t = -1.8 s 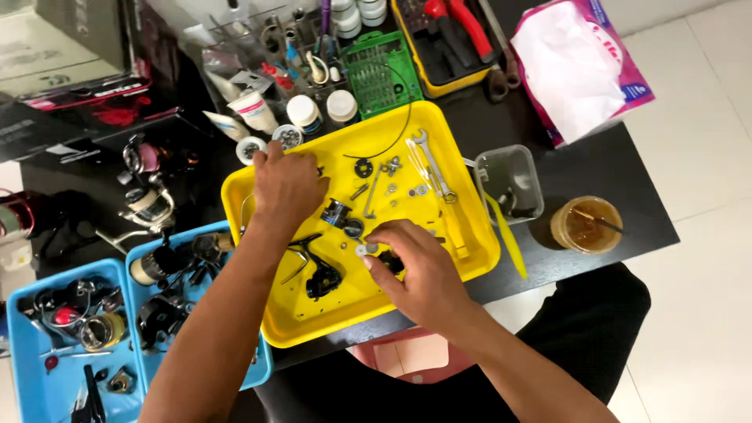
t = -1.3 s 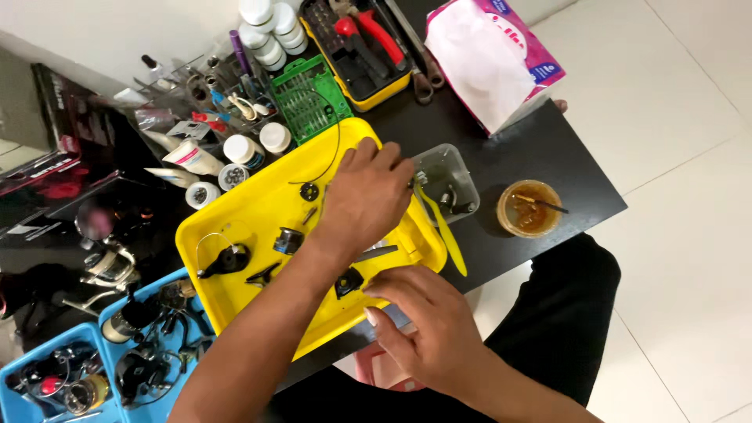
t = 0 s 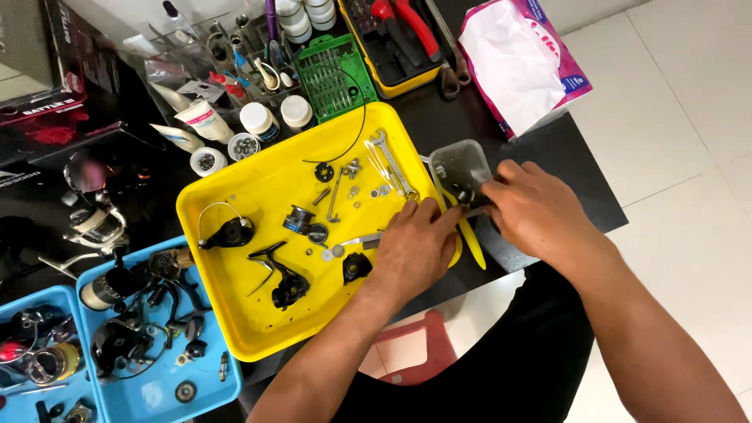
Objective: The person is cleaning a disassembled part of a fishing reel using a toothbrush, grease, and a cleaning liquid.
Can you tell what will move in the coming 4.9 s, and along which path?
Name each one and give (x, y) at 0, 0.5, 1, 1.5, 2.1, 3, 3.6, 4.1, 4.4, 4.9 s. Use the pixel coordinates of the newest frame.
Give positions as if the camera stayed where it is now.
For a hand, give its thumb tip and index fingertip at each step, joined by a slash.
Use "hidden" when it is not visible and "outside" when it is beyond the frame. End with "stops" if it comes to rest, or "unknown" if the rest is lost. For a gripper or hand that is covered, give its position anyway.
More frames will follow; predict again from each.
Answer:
yellow-green toothbrush: (470, 239) (470, 239) (470, 239) (470, 239) (470, 239) (470, 239) (470, 239) (464, 220) (478, 213) (503, 211)
reel handle with metal shaft and black knob: (475, 211) (476, 185) (465, 176) (441, 167) (419, 168) (434, 180) (442, 177) (438, 172) (435, 168) (441, 176)
left hand: (451, 236)/(461, 211) (456, 217)/(460, 192) (470, 192)/(475, 162) (455, 177)/(446, 163) (437, 182)/(433, 176) (438, 190)/(437, 177) (451, 178)/(448, 182) (455, 173)/(445, 174) (453, 166)/(442, 172) (450, 175)/(440, 180)
right hand: (493, 210)/(494, 200) (488, 187)/(494, 177) (469, 165)/(485, 174) (490, 213)/(504, 200) (458, 181)/(473, 164) (448, 190)/(457, 175) (454, 197)/(464, 165) (454, 240)/(475, 218) (478, 236)/(482, 212) (520, 243)/(501, 206)

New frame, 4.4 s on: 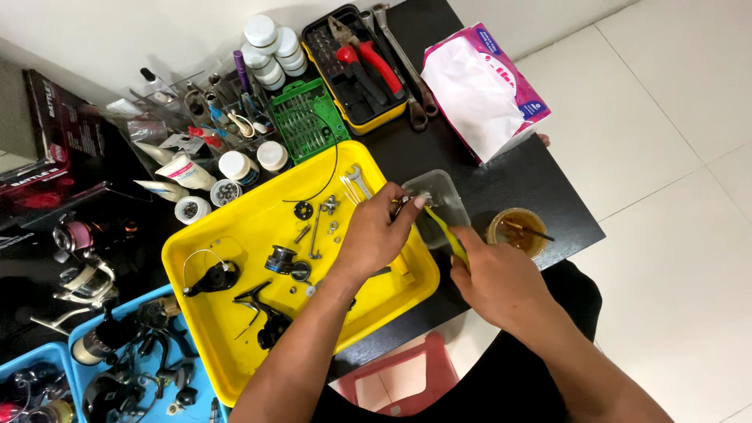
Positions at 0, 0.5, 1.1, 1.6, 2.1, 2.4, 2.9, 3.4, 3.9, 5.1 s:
yellow-green toothbrush: (452, 241) (472, 240) (449, 243) (448, 245) (463, 244) (454, 247) (453, 248) (462, 246) (455, 245) (442, 238)
reel handle with metal shaft and black knob: (404, 202) (411, 209) (415, 209) (414, 208) (411, 207) (417, 215) (420, 211) (422, 209) (421, 207) (413, 235)
left hand: (420, 200)/(412, 204) (418, 209)/(411, 212) (425, 209)/(418, 209) (419, 208)/(414, 210) (416, 210)/(412, 219) (423, 209)/(424, 225) (426, 207)/(427, 219) (429, 210)/(425, 212) (428, 211)/(424, 216) (417, 207)/(417, 247)
right hand: (454, 264)/(458, 239) (491, 271)/(471, 234) (463, 284)/(451, 244) (462, 285)/(449, 243) (476, 282)/(465, 245) (467, 292)/(459, 250) (467, 295)/(459, 250) (476, 287)/(467, 244) (472, 285)/(461, 245) (456, 294)/(453, 254)

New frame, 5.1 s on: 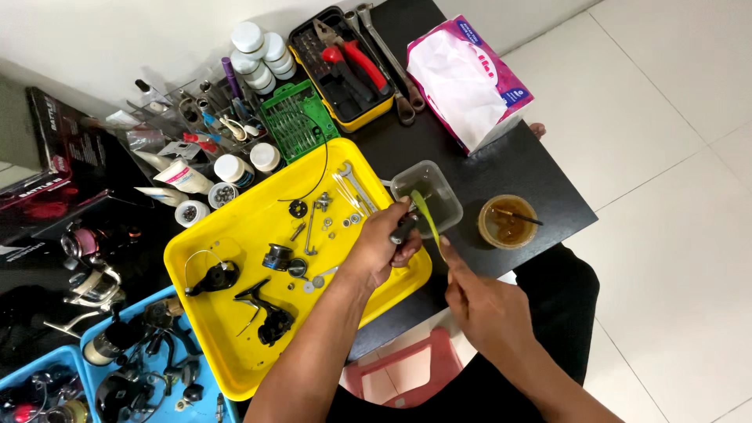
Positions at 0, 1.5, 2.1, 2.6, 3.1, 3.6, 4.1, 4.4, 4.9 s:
yellow-green toothbrush: (432, 228) (442, 232) (451, 226) (439, 206) (467, 219) (450, 233) (449, 238) (449, 233) (449, 228)
reel handle with metal shaft and black knob: (404, 226) (414, 229) (420, 234) (411, 231) (404, 205) (416, 212) (415, 213) (421, 217) (423, 218)
left hand: (407, 199)/(408, 238) (408, 198)/(421, 228) (417, 200)/(419, 227) (402, 204)/(418, 220) (408, 212)/(402, 201) (418, 215)/(404, 218) (415, 216)/(401, 219) (405, 220)/(409, 220) (417, 223)/(411, 225)
right hand: (450, 282)/(444, 243) (462, 280)/(450, 240) (467, 262)/(454, 225) (454, 237)/(450, 224) (483, 254)/(476, 234) (471, 270)/(455, 232) (474, 276)/(456, 241) (475, 266)/(454, 235) (476, 265)/(457, 239)

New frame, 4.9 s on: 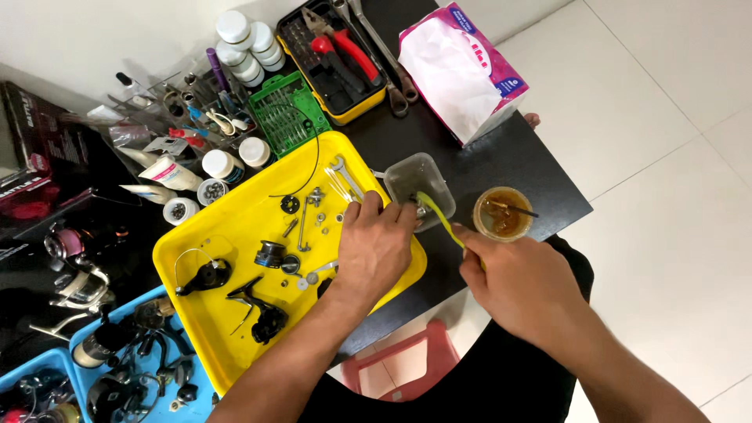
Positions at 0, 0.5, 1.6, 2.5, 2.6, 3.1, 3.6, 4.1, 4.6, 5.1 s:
yellow-green toothbrush: (444, 221) (444, 223) (445, 213) (442, 222) (441, 208) (445, 207) (446, 210) (446, 209) (429, 219) (458, 234)
reel handle with metal shaft and black knob: (418, 211) (417, 211) (416, 209) (411, 208) (415, 208) (412, 204) (412, 207) (411, 208) (401, 200) (401, 195)
left hand: (412, 217)/(406, 218) (407, 215)/(407, 214) (411, 215)/(405, 211) (406, 211)/(402, 200) (407, 213)/(404, 205) (407, 208)/(401, 204) (404, 213)/(403, 204) (407, 216)/(402, 202) (403, 202)/(407, 198) (403, 194)/(404, 201)
right hand: (472, 259)/(452, 233) (471, 262)/(455, 236) (471, 249)/(455, 223) (470, 266)/(456, 236) (468, 248)/(454, 222) (474, 248)/(458, 222) (474, 252)/(460, 226) (467, 251)/(458, 222) (448, 244)/(449, 243) (484, 279)/(466, 238)

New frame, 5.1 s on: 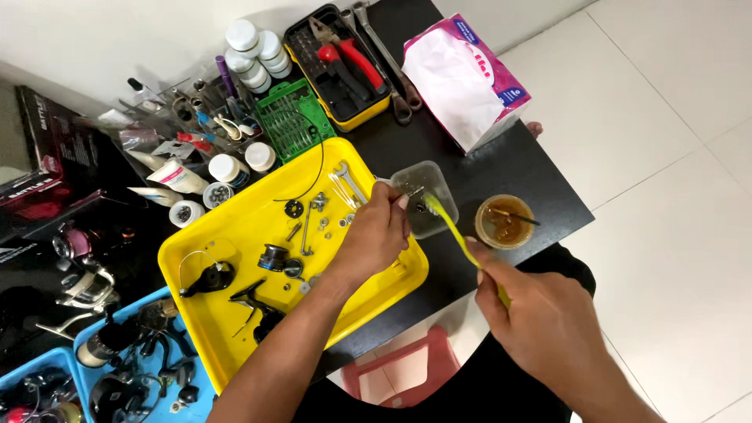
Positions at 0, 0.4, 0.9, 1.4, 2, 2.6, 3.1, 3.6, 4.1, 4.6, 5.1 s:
yellow-green toothbrush: (461, 240) (434, 227) (432, 222) (438, 227) (444, 232) (470, 224) (451, 234) (451, 235) (451, 232) (426, 223) (424, 222)
reel handle with metal shaft and black knob: (404, 200) (407, 211) (407, 212) (409, 209) (409, 205) (394, 248) (414, 271) (418, 293) (399, 253) (386, 210) (405, 278)
left hand: (407, 199)/(407, 206) (415, 211)/(411, 212) (412, 213)/(409, 214) (408, 207)/(407, 212) (409, 205)/(407, 210) (391, 243)/(403, 236) (405, 267)/(422, 262) (407, 287)/(431, 283) (395, 242)/(419, 242) (384, 219)/(386, 216) (417, 294)/(413, 266)
right hand: (486, 284)/(469, 243) (455, 274)/(446, 239) (453, 268)/(445, 234) (454, 264)/(445, 242) (465, 267)/(448, 233) (504, 265)/(482, 229) (482, 268)/(458, 238) (480, 269)/(460, 240) (480, 264)/(459, 235) (447, 247)/(450, 250) (447, 244)/(455, 252)

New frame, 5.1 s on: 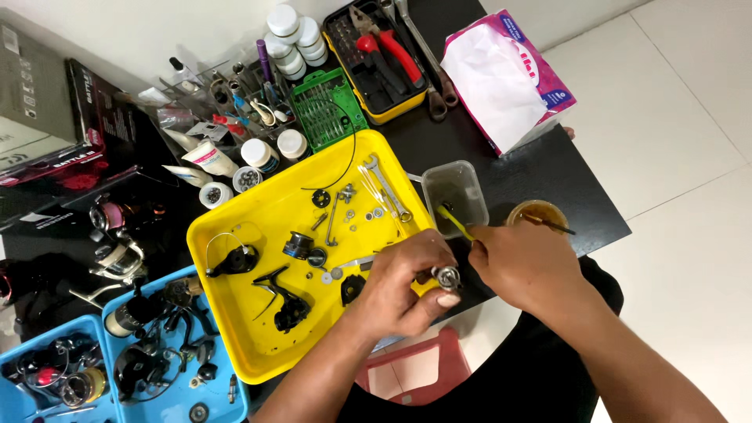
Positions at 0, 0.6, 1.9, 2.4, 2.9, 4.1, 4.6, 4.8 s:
yellow-green toothbrush: (456, 222) (456, 222) (487, 231) (481, 237) (483, 237) (489, 236) (455, 221) (457, 217)
reel handle with metal shaft and black knob: (443, 277) (459, 346) (438, 196) (447, 199) (449, 203) (432, 203) (421, 197) (425, 196)
left hand: (455, 295)/(452, 266) (458, 362)/(465, 317) (438, 205)/(437, 196) (444, 206)/(443, 205) (445, 206)/(439, 214) (428, 209)/(425, 209) (421, 206)/(421, 186) (424, 206)/(434, 190)
right hand: (478, 246)/(485, 254) (482, 245)/(473, 237) (512, 271)/(497, 233) (502, 275)/(488, 244) (502, 277)/(489, 245) (517, 276)/(498, 248) (471, 248)/(469, 247) (476, 244)/(472, 239)

